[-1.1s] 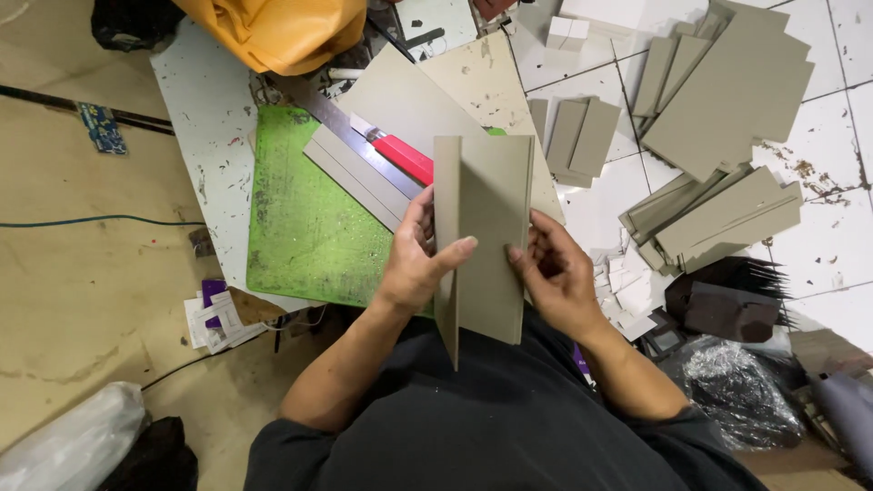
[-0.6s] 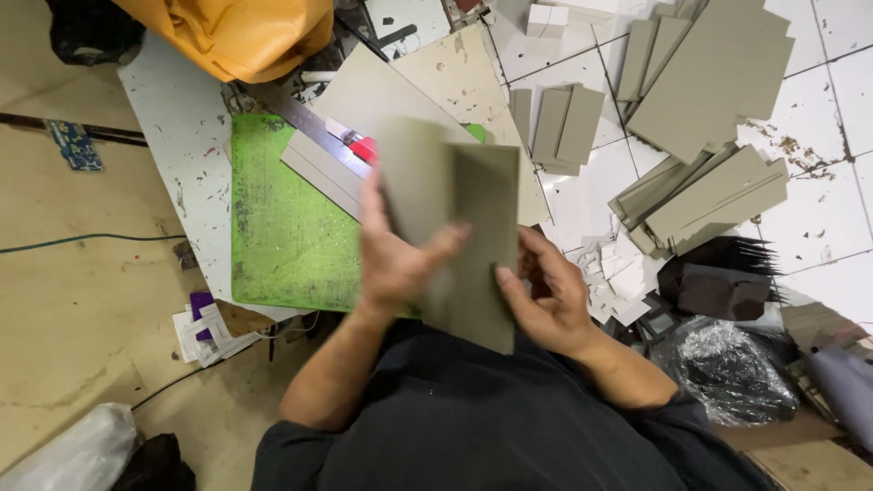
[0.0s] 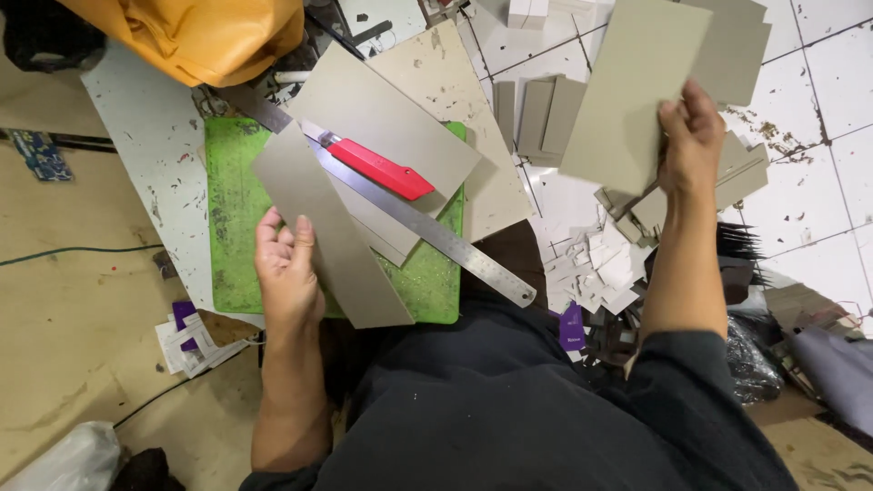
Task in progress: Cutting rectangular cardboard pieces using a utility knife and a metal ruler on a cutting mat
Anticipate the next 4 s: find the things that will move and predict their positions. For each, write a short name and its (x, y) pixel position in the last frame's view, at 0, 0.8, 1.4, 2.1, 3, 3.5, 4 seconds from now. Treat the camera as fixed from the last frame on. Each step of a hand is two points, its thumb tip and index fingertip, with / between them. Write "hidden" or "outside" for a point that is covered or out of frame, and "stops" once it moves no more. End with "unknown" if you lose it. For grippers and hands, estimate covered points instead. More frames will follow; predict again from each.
grey cardboard rectangle: (331, 229) (338, 201) (360, 199) (349, 213) (313, 240) (302, 255) (303, 264)
large grey cardboard sheets: (385, 136) (385, 136) (385, 136) (343, 181) (290, 202) (305, 244) (298, 251)
red utility knife: (375, 166) (319, 227) (339, 243) (356, 232) (405, 161) (358, 170) (358, 170)
long metal ruler: (385, 199) (385, 199) (435, 253) (166, 202) (307, 179) stops
left hand: (300, 222)/(281, 207) (320, 205)/(288, 194) (315, 171)/(263, 145) (263, 203)/(265, 205) (236, 271)/(222, 261) (234, 285)/(214, 275) (236, 292)/(207, 276)
right hand: (663, 103)/(674, 74) (398, 244)/(381, 183) (423, 269)/(384, 197) (434, 247)/(386, 203) (419, 192)/(408, 149) (387, 235)/(376, 214) (379, 242)/(366, 203)

